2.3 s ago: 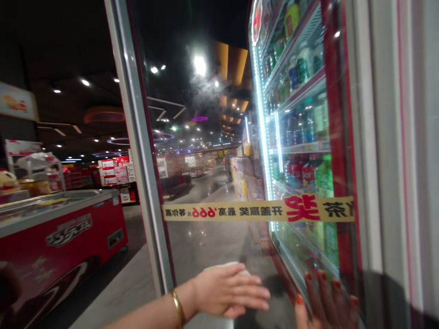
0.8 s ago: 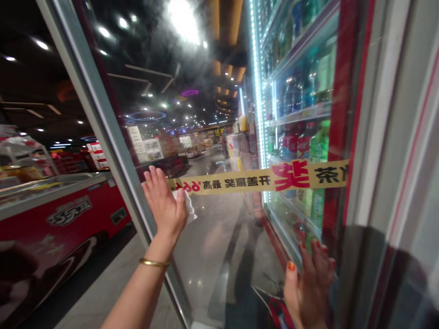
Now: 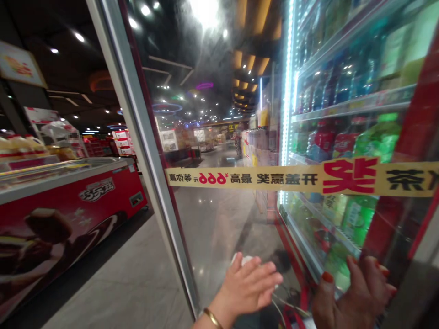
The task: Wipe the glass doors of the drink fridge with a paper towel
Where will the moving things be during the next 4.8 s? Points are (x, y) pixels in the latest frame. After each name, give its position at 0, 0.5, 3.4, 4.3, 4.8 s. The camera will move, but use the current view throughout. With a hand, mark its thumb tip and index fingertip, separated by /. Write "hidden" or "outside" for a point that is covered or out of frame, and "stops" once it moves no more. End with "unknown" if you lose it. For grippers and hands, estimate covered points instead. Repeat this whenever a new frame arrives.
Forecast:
white paper towel: (246, 263) (256, 199) (370, 71) outside (202, 176)
left hand: (267, 284)/(280, 273) (265, 206)/(268, 178) (408, 65)/outside outside (211, 167)/(189, 135)

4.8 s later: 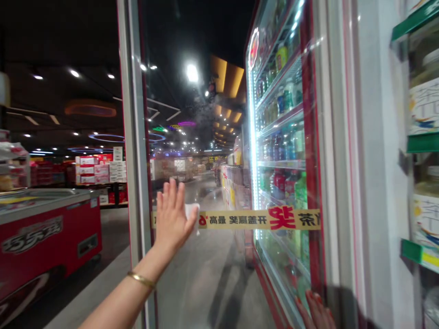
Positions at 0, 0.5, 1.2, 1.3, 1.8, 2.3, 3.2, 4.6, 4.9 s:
white paper towel: (191, 215) (235, 205) (314, 145) (274, 156) (228, 192) (221, 164) (191, 108) (303, 250) (300, 276)
left hand: (199, 206)/(185, 182) (222, 198)/(208, 171) (185, 237)/(173, 217) (186, 238)/(174, 217) (184, 237)/(173, 216) (185, 238)/(173, 217) (183, 238)/(177, 217) (183, 243)/(170, 221) (183, 244)/(170, 222)

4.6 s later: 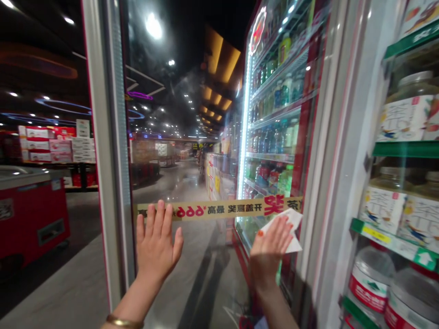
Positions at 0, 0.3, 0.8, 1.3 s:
white paper towel: (286, 229) (280, 249) (281, 253) (275, 201)
right hand: (244, 246)/(257, 228) (250, 266)/(258, 253) (249, 265)/(263, 245) (245, 225)/(262, 205)

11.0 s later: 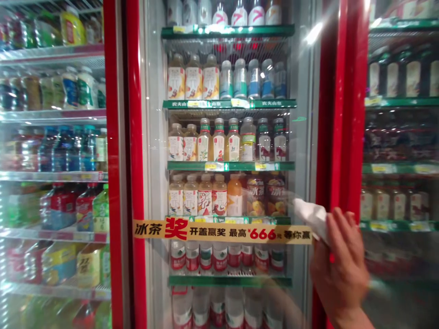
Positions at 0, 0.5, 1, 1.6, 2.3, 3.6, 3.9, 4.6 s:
white paper towel: (312, 218) (279, 205) (251, 223) (283, 240) (287, 240) (253, 202) (268, 200) (239, 219)
right hand: (310, 241)/(321, 216) (259, 231)/(273, 209) (244, 250)/(258, 219) (252, 259)/(277, 239) (251, 254)/(274, 236) (225, 230)/(247, 205) (231, 221)/(254, 200) (222, 239)/(231, 212)

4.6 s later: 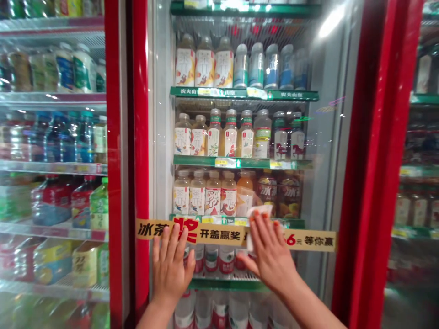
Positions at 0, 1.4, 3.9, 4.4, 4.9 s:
white paper towel: (259, 221) (166, 175) hidden outside outside
left hand: (188, 247)/(186, 230) (179, 261)/(158, 237) (198, 84)/(185, 48) (192, 49)/(184, 1) (191, 38)/outside
right hand: (237, 243)/(250, 213) (163, 215)/(159, 186) unknown

